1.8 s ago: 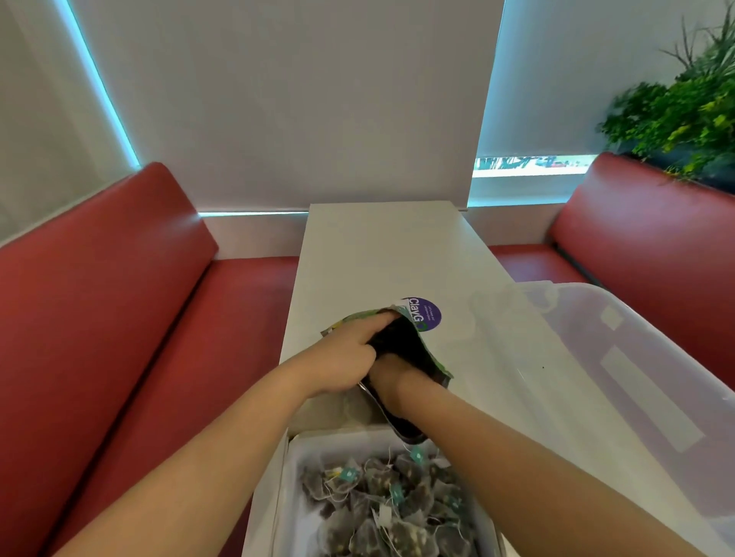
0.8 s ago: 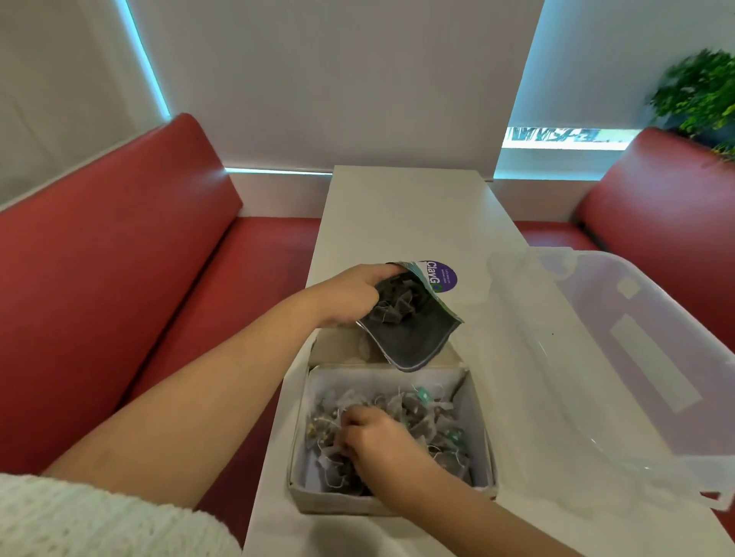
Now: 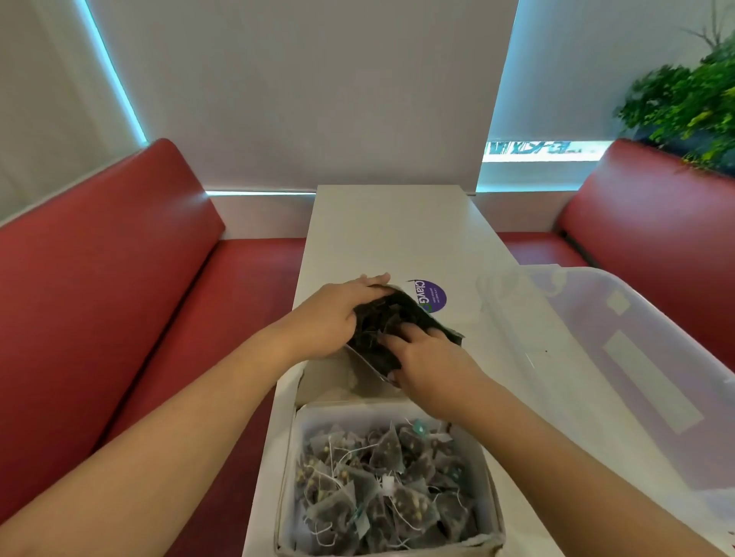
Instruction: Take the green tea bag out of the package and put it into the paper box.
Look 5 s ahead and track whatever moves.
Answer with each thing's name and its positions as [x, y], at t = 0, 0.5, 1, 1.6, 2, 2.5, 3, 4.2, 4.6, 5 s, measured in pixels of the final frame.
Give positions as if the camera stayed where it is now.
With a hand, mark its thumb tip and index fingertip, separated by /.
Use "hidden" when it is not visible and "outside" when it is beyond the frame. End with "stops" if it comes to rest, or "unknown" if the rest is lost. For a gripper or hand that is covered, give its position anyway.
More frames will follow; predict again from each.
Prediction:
green tea pouch: [396, 325] [401, 321] [398, 318] [397, 331] [405, 342] [408, 336] [403, 333] [393, 328] [404, 340] [398, 333]
pyramid tea bag: hidden hidden hidden [396, 373] [402, 450] [405, 464] [405, 464] [405, 464] hidden hidden
pyramid tea bag: hidden hidden hidden hidden hidden hidden [392, 373] [396, 371] [418, 473] [418, 473]
left hand: [349, 309]/[396, 284] [364, 324]/[410, 286] [350, 321]/[399, 284] [362, 331]/[407, 296] [358, 336]/[405, 297] [366, 339]/[413, 302] [364, 336]/[406, 296] [365, 330]/[401, 294] [366, 335]/[406, 301] [368, 334]/[409, 299]
right hand: [388, 367]/[378, 329] [378, 343]/[378, 328] [367, 341]/[366, 336] [414, 368]/[395, 353] [407, 439]/[395, 427] [400, 382]/[370, 338] [422, 380]/[396, 371] [416, 364]/[395, 354] [419, 430]/[402, 395] [391, 382]/[381, 362]

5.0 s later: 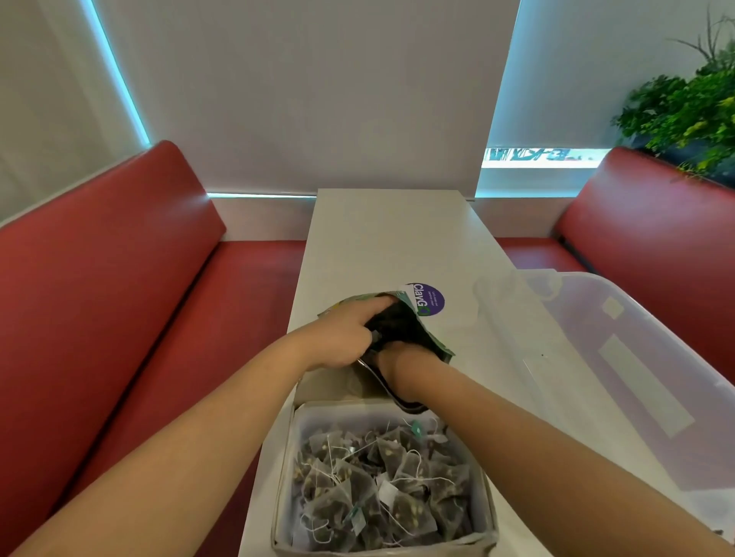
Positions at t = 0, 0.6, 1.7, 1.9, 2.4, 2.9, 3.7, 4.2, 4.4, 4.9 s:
pyramid tea bag with green tag: hidden hidden [404, 420] [410, 460] [391, 464] stops
pyramid tea bag: hidden hidden hidden hidden hidden hidden [391, 381] [387, 429] stops
right hand: [388, 383]/[379, 363] [440, 401]/[429, 408] [421, 379]/[403, 375] [433, 425]/[421, 419] [416, 425]/[402, 398] [380, 366]/[376, 343] [420, 413]/[412, 413] [401, 372]/[385, 355] [381, 375]/[363, 342] [402, 362]/[383, 357]

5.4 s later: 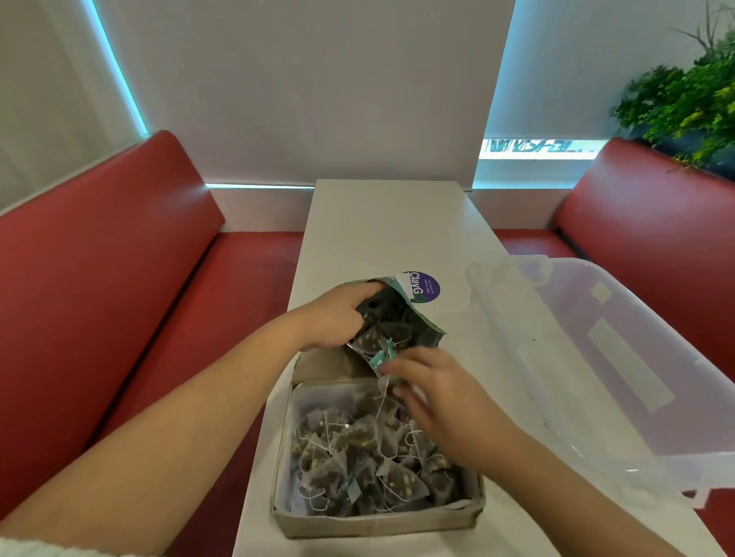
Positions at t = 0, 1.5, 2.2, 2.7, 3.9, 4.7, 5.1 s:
green tea pouch: [393, 317] [392, 316] [367, 305] [382, 315] [373, 291] [351, 185] [347, 190]
bunch of pyramid tea bags: hidden hidden [379, 349] [396, 408] [405, 410] stops
left hand: [356, 323]/[397, 292] [355, 323]/[397, 290] [349, 315]/[384, 281] [343, 308]/[375, 274] [345, 286]/[372, 243] [349, 262]/[379, 208] [346, 268]/[374, 218]
right hand: [397, 386]/[373, 364] [399, 369]/[382, 352] [393, 335]/[379, 323] [398, 440]/[393, 412] [396, 354]/[389, 338] [398, 304]/[396, 292] [392, 311]/[393, 303]

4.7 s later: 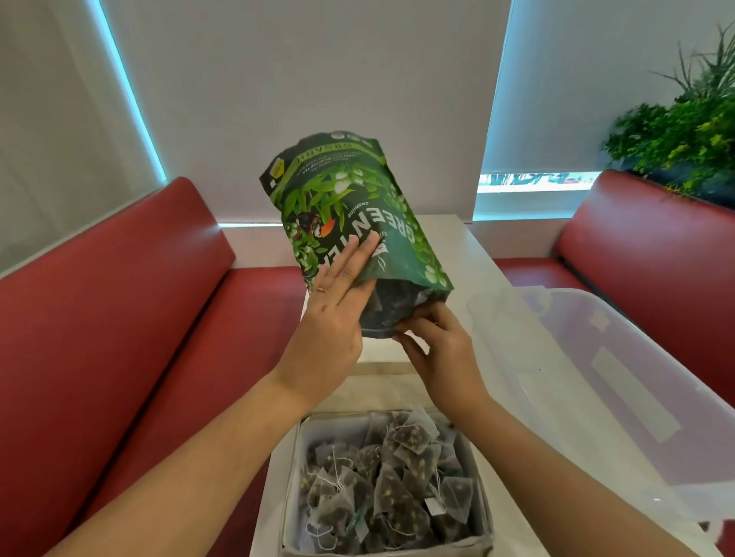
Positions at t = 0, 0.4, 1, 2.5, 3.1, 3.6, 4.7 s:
green tea pouch: [354, 230] [350, 235] [352, 255] [356, 269] [375, 277] [390, 293] [379, 294]
pyramid tea bag: hidden hidden hidden [382, 389] [413, 434] [413, 434] hidden
left hand: [352, 300]/[379, 251] [350, 306]/[375, 260] [345, 310]/[369, 257] [330, 304]/[351, 250] [342, 312]/[362, 255] [347, 316]/[359, 258] [328, 310]/[343, 252]
right hand: [400, 337]/[398, 326] [395, 344]/[396, 337] [393, 349]/[399, 338] [386, 396]/[372, 384] [367, 345]/[349, 297] [372, 348]/[363, 342] [364, 494]/[326, 472]

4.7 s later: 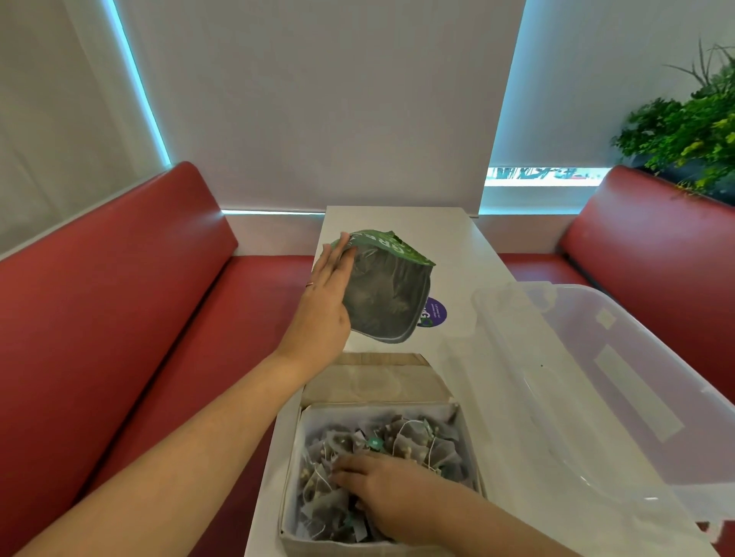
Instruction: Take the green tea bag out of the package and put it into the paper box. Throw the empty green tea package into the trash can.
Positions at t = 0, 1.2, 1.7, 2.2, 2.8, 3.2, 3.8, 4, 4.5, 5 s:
green tea pouch: [385, 285] [330, 324] [410, 281] [412, 267] [391, 265] [404, 307] [415, 389] [406, 389] [395, 513] outside
left hand: [332, 300]/[349, 240] [263, 274]/[312, 241] [321, 278]/[334, 281] [347, 306]/[361, 332] [309, 298]/[318, 327] [312, 297]/[312, 279] [335, 314]/[344, 330] [339, 353]/[338, 332] [327, 455]/[312, 391] outside
right hand: [363, 483]/[326, 460] [414, 350]/[420, 345] [488, 281]/[490, 296] [505, 309]/[483, 336] [484, 303]/[479, 326] [482, 297]/[482, 301] [489, 333]/[477, 335] [509, 317]/[484, 289] [482, 452]/[465, 392] outside/[285, 555]

